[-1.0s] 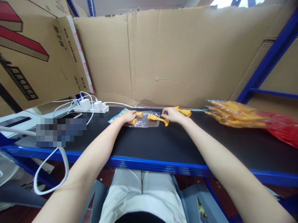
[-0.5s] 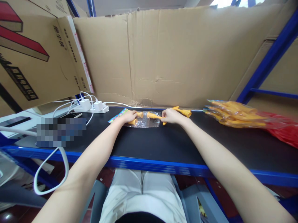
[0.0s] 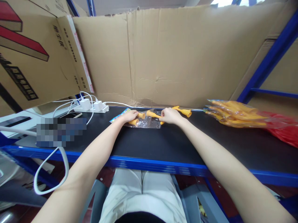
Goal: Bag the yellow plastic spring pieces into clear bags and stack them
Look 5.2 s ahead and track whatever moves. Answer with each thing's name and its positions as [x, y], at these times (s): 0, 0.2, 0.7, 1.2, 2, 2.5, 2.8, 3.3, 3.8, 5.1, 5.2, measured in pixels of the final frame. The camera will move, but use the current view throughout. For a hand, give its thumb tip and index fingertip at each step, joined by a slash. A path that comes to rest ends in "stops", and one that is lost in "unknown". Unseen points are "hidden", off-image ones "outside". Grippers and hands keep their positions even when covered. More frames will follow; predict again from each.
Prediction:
clear plastic bag with colorful header: [138, 120] [138, 120] [140, 121] [142, 121] [145, 120] [146, 119] [146, 119] [147, 119] [147, 118] [140, 116] [139, 115]
yellow plastic spring piece: [154, 115] [154, 115] [151, 117] [150, 116] [149, 115] [149, 115] [149, 115] [148, 116] [148, 114] hidden hidden
left hand: [138, 113]/[139, 116] [138, 113]/[138, 116] [141, 113]/[142, 116] [140, 112]/[140, 111] [143, 113]/[143, 112] [144, 114]/[143, 111] [144, 115]/[144, 111] [145, 116]/[145, 111] [144, 115]/[143, 114] [136, 114]/[136, 114] [135, 113]/[135, 114]
right hand: [161, 119]/[163, 119] [161, 120]/[163, 120] [158, 120]/[159, 120] [158, 119]/[158, 119] [156, 116]/[157, 114] unknown

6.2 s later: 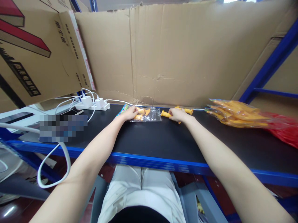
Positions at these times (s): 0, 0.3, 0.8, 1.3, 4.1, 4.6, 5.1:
clear plastic bag with colorful header: [141, 114] [142, 115] [146, 115] [148, 116] hidden [147, 114] [148, 115]
yellow plastic spring piece: [169, 115] [168, 111] [152, 113] [149, 114] hidden hidden hidden
yellow plastic spring piece: [187, 111] [187, 111] [187, 111] [187, 111] [173, 111] [158, 114] [155, 114]
left hand: [138, 112]/[137, 112] [137, 111]/[136, 111] [140, 110]/[138, 111] [143, 109]/[143, 110] unknown
right hand: [171, 117]/[170, 116] [171, 113]/[170, 113] [158, 116]/[157, 116] [157, 117]/[154, 114] [175, 114]/[175, 113] [164, 116]/[164, 115] [160, 116]/[158, 115]

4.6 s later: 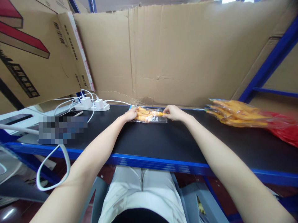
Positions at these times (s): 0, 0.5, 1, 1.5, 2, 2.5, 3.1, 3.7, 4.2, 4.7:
left hand: [138, 113]/[140, 109] [142, 110]/[143, 110] [143, 107]/[145, 109] [145, 109]/[144, 108] [147, 111]/[147, 107] [148, 111]/[148, 111] [147, 108]/[148, 108] [139, 110]/[137, 106] [139, 110]/[136, 107] [137, 107]/[138, 109]
right hand: [163, 116]/[163, 115] [159, 116]/[158, 116] [159, 117]/[158, 117] [159, 116]/[157, 113] [160, 115]/[166, 119] [160, 111]/[164, 115] [155, 117]/[154, 118] [156, 119]/[157, 120] [162, 110]/[160, 116] [157, 113]/[157, 115]

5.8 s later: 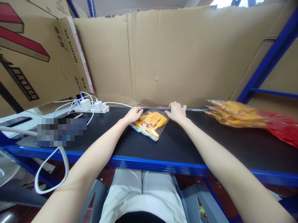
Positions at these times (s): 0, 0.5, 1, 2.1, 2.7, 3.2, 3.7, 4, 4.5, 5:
clear plastic bag with colorful header: [150, 124] [153, 128] [150, 129] [152, 130] [152, 131] [152, 132] [152, 131] [152, 131] [152, 131] [150, 128]
left hand: [144, 111]/[143, 114] [142, 113]/[142, 113] [140, 115]/[138, 117] [139, 116]/[138, 114] [139, 116]/[137, 114] [138, 116]/[136, 114] [137, 116]/[137, 115] [137, 117]/[137, 115] [137, 117]/[137, 117] [133, 116]/[137, 119]
right hand: [166, 111]/[169, 109] [163, 118]/[166, 119] [160, 117]/[161, 117] [162, 117]/[162, 116] [164, 117]/[162, 115] [163, 116]/[162, 115] [164, 117]/[163, 115] [164, 118]/[164, 116] [165, 119]/[164, 117] [166, 119]/[164, 119]

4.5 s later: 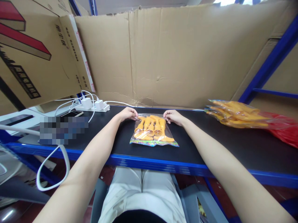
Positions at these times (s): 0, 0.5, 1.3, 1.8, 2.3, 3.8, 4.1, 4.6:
clear plastic bag with colorful header: [153, 130] [150, 128] [149, 127] [149, 131] [152, 135] hidden [235, 106] [235, 106]
left hand: [137, 117]/[137, 116] [134, 116]/[137, 118] [138, 112]/[139, 115] [141, 110]/[143, 113] [147, 112]/[148, 114] [135, 111]/[138, 112] [135, 111]/[139, 113] [137, 113]/[140, 113]
right hand: [166, 118]/[165, 117] [167, 118]/[165, 119] [158, 117]/[165, 121] [160, 121]/[159, 120] [155, 117]/[152, 120] unknown

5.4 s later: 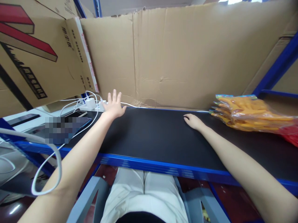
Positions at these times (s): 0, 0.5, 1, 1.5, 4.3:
clear plastic bag with colorful header: [244, 108] [244, 108] [244, 108] [244, 108] [212, 109]
left hand: [126, 106]/[119, 93] [103, 108]/[87, 103] [126, 107]/[118, 92] [132, 114]/[132, 112] [134, 117]/[134, 114]
right hand: [185, 118]/[183, 116] [185, 118]/[183, 116] [185, 118]/[183, 116] [185, 119]/[183, 117] [196, 103]/[188, 114]

